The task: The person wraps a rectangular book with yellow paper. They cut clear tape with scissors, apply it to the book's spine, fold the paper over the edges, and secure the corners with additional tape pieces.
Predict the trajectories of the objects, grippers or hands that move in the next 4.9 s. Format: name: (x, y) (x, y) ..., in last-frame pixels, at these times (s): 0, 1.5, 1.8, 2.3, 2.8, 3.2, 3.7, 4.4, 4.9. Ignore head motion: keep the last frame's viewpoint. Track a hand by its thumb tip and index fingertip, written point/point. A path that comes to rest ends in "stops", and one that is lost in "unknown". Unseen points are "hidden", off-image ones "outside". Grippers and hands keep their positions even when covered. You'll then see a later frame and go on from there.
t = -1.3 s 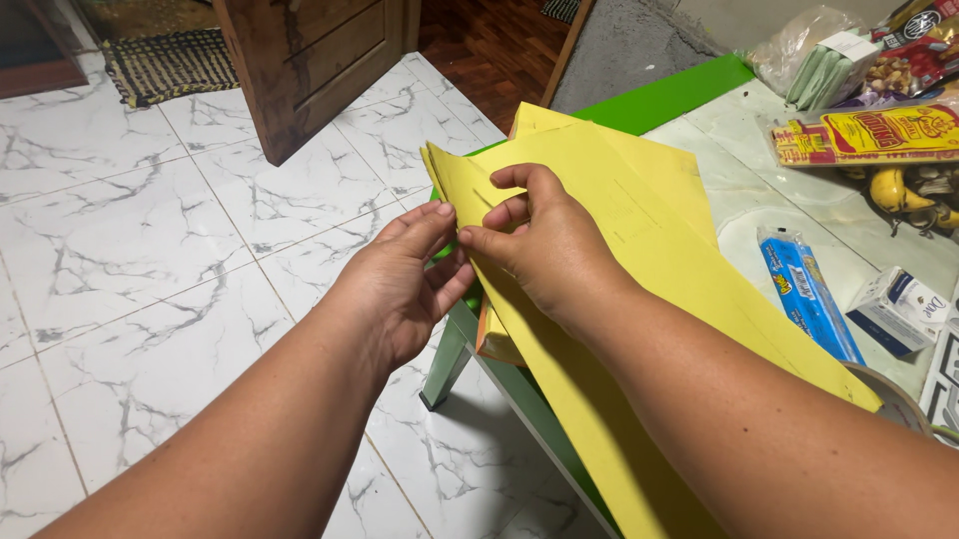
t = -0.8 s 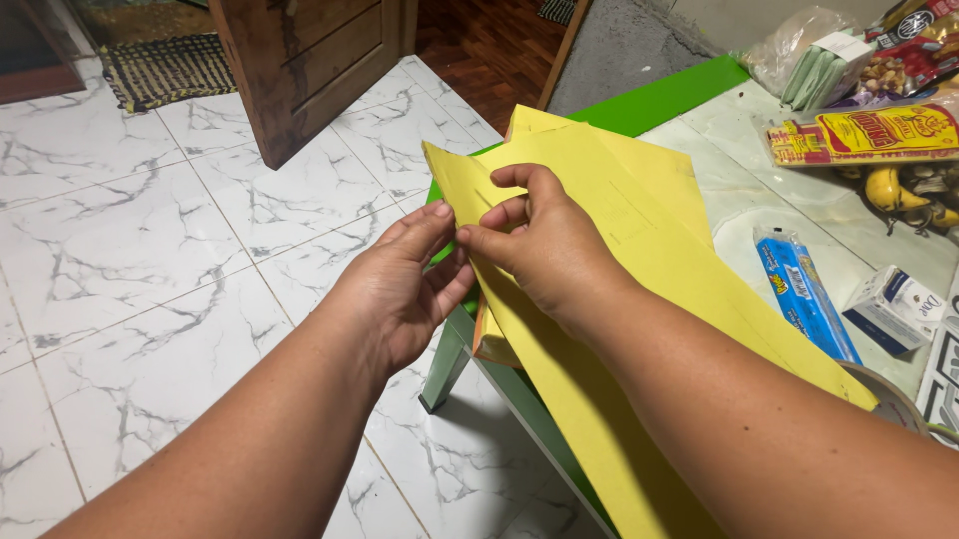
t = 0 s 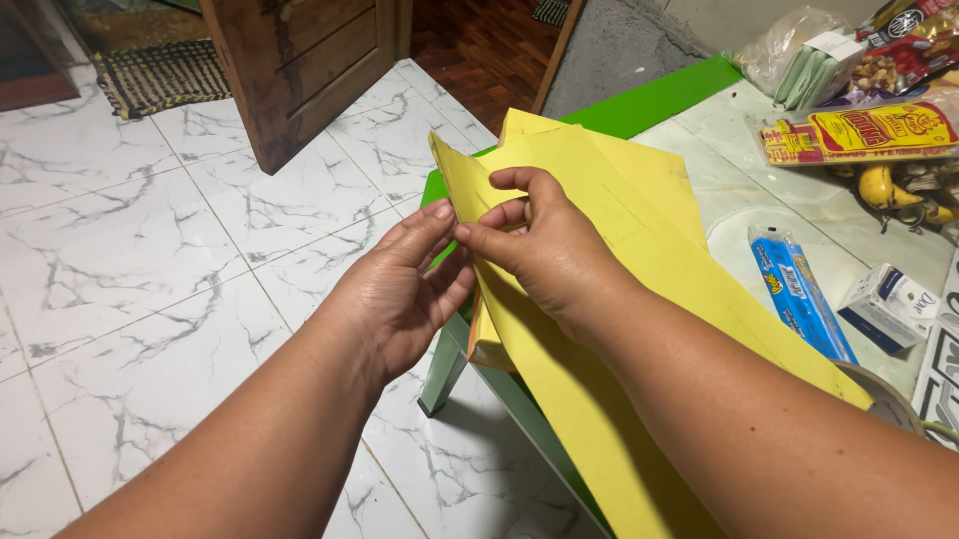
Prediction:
single yellow paper sheet: (637, 284) (643, 281) (579, 219) (688, 239) (748, 247) (748, 311) (806, 292) (815, 252) (842, 227)
stack of yellow paper: (611, 382) (578, 380) (501, 281) (506, 301) (465, 294) (469, 279) (526, 263) (552, 248) (589, 219)
left hand: (443, 207)/(449, 207) (476, 258)/(472, 240) (452, 238)/(466, 242) (445, 224)/(462, 244) (362, 236)/(390, 253) (404, 264)/(284, 231) (640, 380)/(588, 263) (583, 370)/(592, 294) (582, 332)/(615, 271)
right hand: (460, 232)/(494, 186) (488, 235)/(516, 177) (589, 170)/(620, 129) (844, 105)/(872, 72) outside outside (690, 360)/(680, 295) (814, 287)/(792, 261) outside

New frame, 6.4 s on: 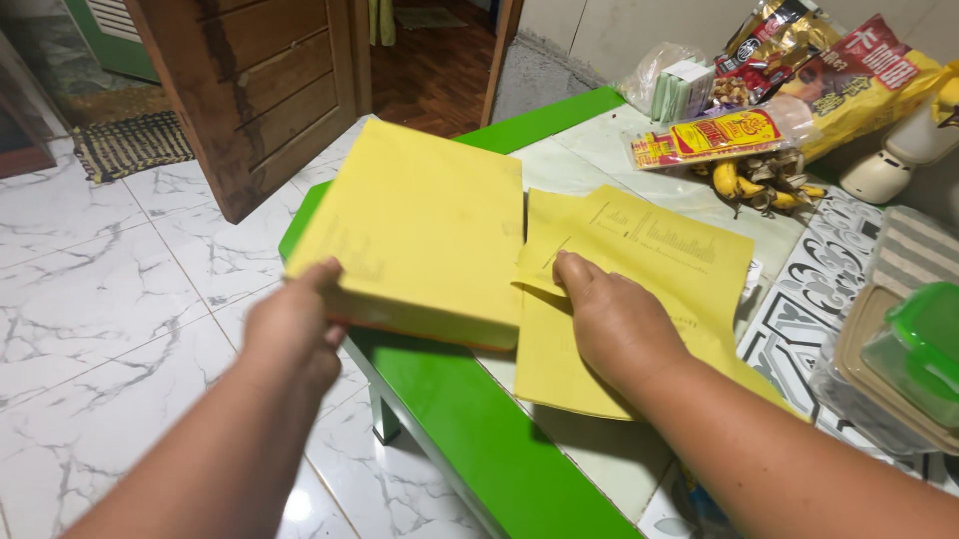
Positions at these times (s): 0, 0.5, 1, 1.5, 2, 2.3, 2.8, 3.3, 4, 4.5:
single yellow paper sheet: (659, 262) (695, 258) (675, 145) (645, 144) (628, 117) (580, 118) (540, 171) (405, 174) (402, 198) (424, 211)
orange-edged book partly wrapped in yellow: (420, 232) (416, 115) (429, 225) (414, 218) (395, 202) (418, 224) stops
left hand: (331, 257)/(326, 270) (389, 202)/(358, 90) (463, 356)/(503, 314) (351, 276)/(356, 236) (438, 326)/(461, 266) (398, 245)/(385, 218) (311, 165)/(350, 188) (285, 224)/(289, 214) (307, 233)/(308, 223) (327, 242)/(317, 236)
right hand: (577, 292)/(566, 280) (637, 254)/(619, 224) (707, 145)/(716, 105) (710, 117)/(749, 43) (700, 85)/outside (645, 44)/outside (654, 95)/(600, 87) (682, 110)/(717, 80) (594, 227)/(605, 195) (574, 223)/(583, 199)

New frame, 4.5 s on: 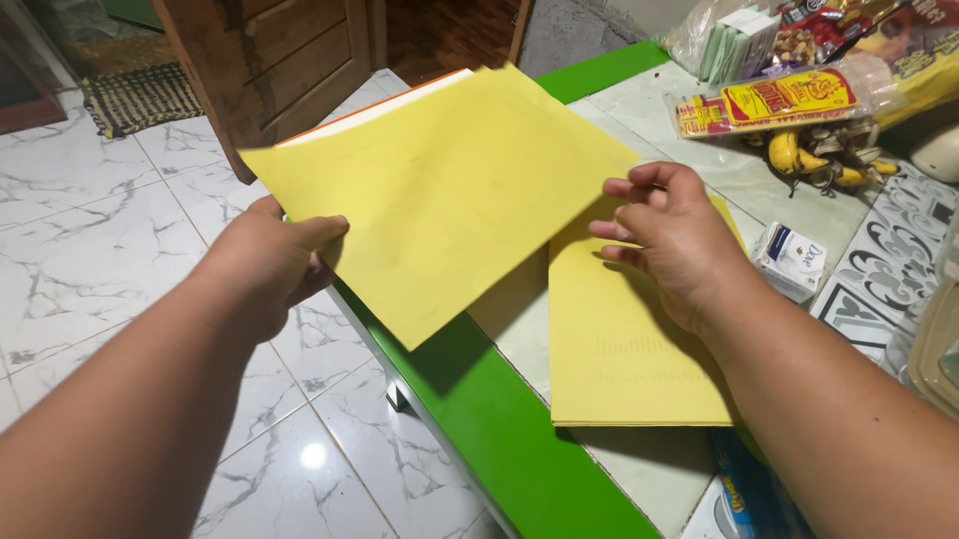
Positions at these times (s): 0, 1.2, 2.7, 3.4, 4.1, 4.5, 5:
single yellow paper sheet: (447, 187) (474, 195) (436, 189) (450, 187) (476, 200) (488, 198) (516, 142)
orange-edged book partly wrapped in yellow: (420, 180) (436, 195) (448, 198) (448, 198) (454, 201) (470, 200) (502, 167)
piece of clear tape: hidden hidden hidden hidden hidden (585, 193) (593, 108)
left hand: (340, 224)/(329, 215) (321, 202)/(310, 207) (339, 230)/(275, 235) (429, 281)/(362, 260) (355, 198)/(270, 167) (357, 200)/(331, 190) (388, 192)/(415, 209)
right hand: (622, 207)/(632, 178) (611, 183)/(611, 170) (566, 213)/(574, 173) (624, 229)/(636, 201) (561, 218)/(592, 191) (570, 223)/(596, 191) (630, 90)/(662, 42)

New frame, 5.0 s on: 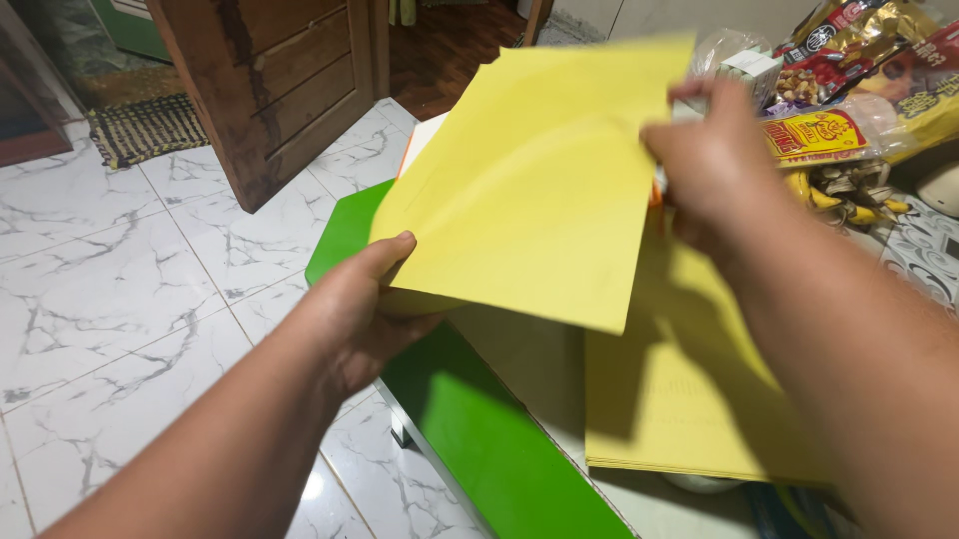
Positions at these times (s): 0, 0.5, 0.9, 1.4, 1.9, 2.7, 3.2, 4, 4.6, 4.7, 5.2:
single yellow paper sheet: (532, 187) (535, 196) (486, 140) (469, 89) (475, 59) (569, 124) (513, 122) (492, 126) (489, 126) (488, 124) (505, 126)
orange-edged book partly wrapped in yellow: (517, 210) (568, 234) (582, 237) (552, 252) (509, 259) (539, 255) (536, 252) stops
piece of clear tape: (608, 155) (627, 17) outside (643, 12) (652, 30) hidden hidden (652, 44) (655, 34) (661, 31) (672, 26)
left hand: (406, 236)/(430, 250) (485, 307)/(430, 291) (644, 362)/(543, 167) (560, 230)/(536, 113) (610, 217)/(505, 94) (455, 244)/(510, 151) (458, 239)/(470, 105) (422, 220)/(382, 140) (421, 202)/(376, 118) (417, 203)/(376, 115) (417, 199)/(400, 139)
right hand: (646, 138)/(676, 92) (584, 65)/outside (567, 35)/outside (614, 66)/(658, 13) (604, 99)/(650, 48) (670, 87)/(676, 20) (667, 108)/(684, 57) (659, 118)/(680, 59) (660, 115)/(686, 54) (662, 110)/(689, 53) (670, 104)/(696, 52)

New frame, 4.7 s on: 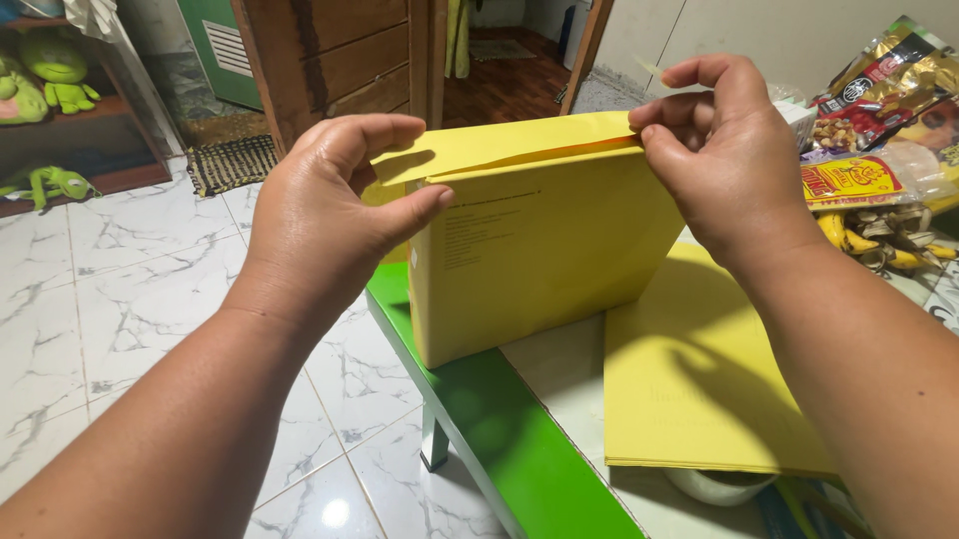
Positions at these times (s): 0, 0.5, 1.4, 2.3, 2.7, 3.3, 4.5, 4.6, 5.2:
single yellow paper sheet: (502, 141) (516, 142) (521, 143) (538, 144) (539, 144) (540, 153) (554, 147) (555, 146) (537, 151)
piece of clear tape: (647, 67) (657, 63) (645, 84) (656, 79) (684, 81) (609, 77) (623, 131) (612, 137) (574, 146)
left hand: (441, 198)/(414, 132) (441, 195)/(431, 149) (454, 209)/(433, 161) (484, 211)/(455, 165) (482, 211)/(458, 171) (501, 201)/(463, 176) (494, 201)/(495, 176) (498, 202)/(511, 152) (501, 198)/(504, 187)
right hand: (652, 130)/(673, 84) (659, 125)/(681, 83) (654, 140)/(670, 97) (655, 129)/(674, 91) (695, 78)/(710, 66) (633, 72)/(627, 82) (643, 123)/(622, 136) (631, 126)/(612, 142) (592, 121)/(584, 144)

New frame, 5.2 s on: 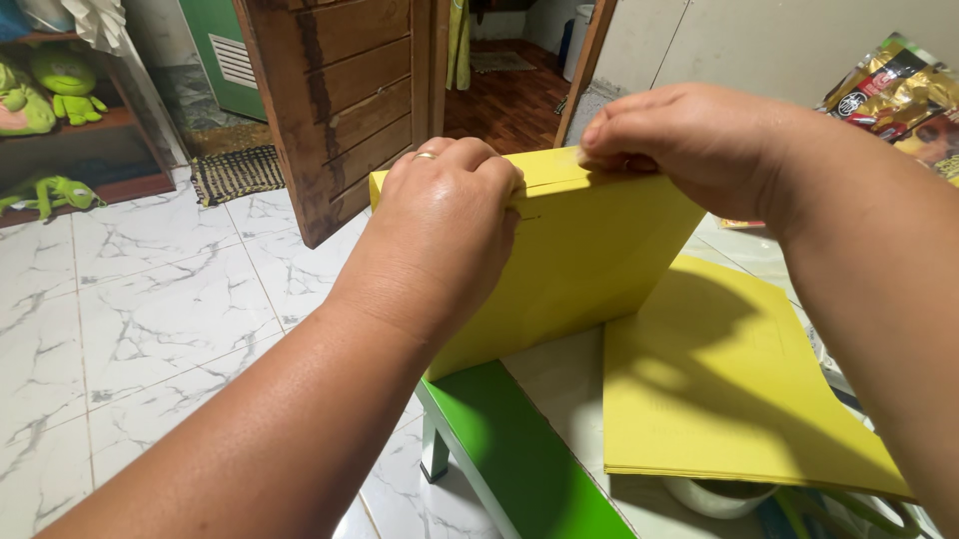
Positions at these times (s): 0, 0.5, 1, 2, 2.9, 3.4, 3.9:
piece of clear tape: (578, 159) (570, 174) (567, 176) (600, 170) (600, 176) stops
right hand: (596, 134)/(589, 157) (581, 151)/(582, 180) (573, 160)/(581, 184) (601, 149)/(609, 179) (596, 164)/(607, 190) (585, 176)/(610, 191) (585, 186)/(631, 164)

